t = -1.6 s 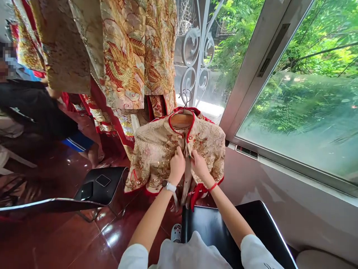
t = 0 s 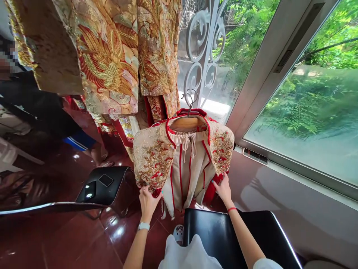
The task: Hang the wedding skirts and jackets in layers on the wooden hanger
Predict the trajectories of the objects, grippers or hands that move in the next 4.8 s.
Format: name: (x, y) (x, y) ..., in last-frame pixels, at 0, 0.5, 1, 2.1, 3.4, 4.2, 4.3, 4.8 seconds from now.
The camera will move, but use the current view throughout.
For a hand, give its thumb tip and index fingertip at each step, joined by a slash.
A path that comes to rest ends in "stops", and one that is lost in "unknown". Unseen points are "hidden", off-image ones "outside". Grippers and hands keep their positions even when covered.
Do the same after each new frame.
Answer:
left hand: (159, 191)/(148, 186) (176, 206)/(175, 196) (189, 193)/(188, 183) (187, 197)/(188, 189) (139, 155)/(137, 151) (204, 128)/(202, 132) (201, 123)/(201, 128) (168, 178)/(163, 173)
right hand: (216, 181)/(223, 173) (204, 200)/(202, 201) (195, 192)/(193, 191) (187, 188)/(189, 186) (188, 186)/(189, 184) (222, 164)/(224, 159) (223, 162)/(229, 155) (204, 179)/(210, 175)

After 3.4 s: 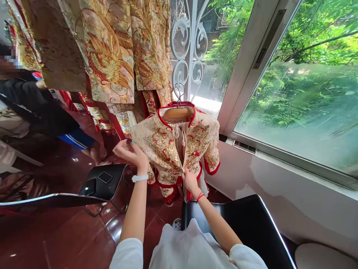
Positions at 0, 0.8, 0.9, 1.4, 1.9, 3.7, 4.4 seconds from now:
cream and gold embroidered jacket with red trim: (178, 147) (177, 144) (177, 145) (175, 144) (175, 147) (176, 145) (178, 154)
left hand: (136, 143)/(134, 139) (192, 117)/(192, 121) (190, 113)/(190, 117) (164, 166)/(159, 162) (175, 171)/(177, 166) (159, 178)/(150, 175) (178, 194)/(181, 196)
right hand: (182, 174)/(183, 172) (211, 152)/(214, 147) (212, 150)/(218, 143) (197, 167)/(202, 164) unknown

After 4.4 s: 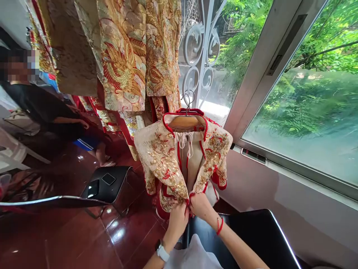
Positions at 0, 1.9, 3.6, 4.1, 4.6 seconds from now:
cream and gold embroidered jacket with red trim: (183, 161) (183, 152) (185, 157) stops
left hand: (183, 204)/(187, 205) (163, 191)/(156, 190) (186, 205)/(183, 203) (189, 205)/(186, 205) (191, 204)/(187, 206)
right hand: (190, 201)/(192, 203) (215, 190)/(212, 190) (189, 211)/(190, 210) unknown

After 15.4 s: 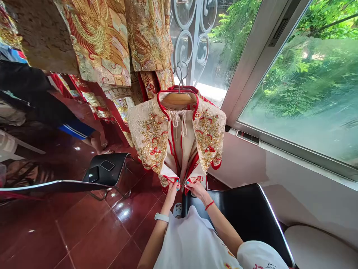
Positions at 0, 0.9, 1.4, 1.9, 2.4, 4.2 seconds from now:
left hand: (178, 180)/(178, 184) (181, 181)/(182, 182) (181, 181)/(180, 186) (180, 180)/(180, 182) (180, 180)/(178, 185) (184, 177)/(183, 176)

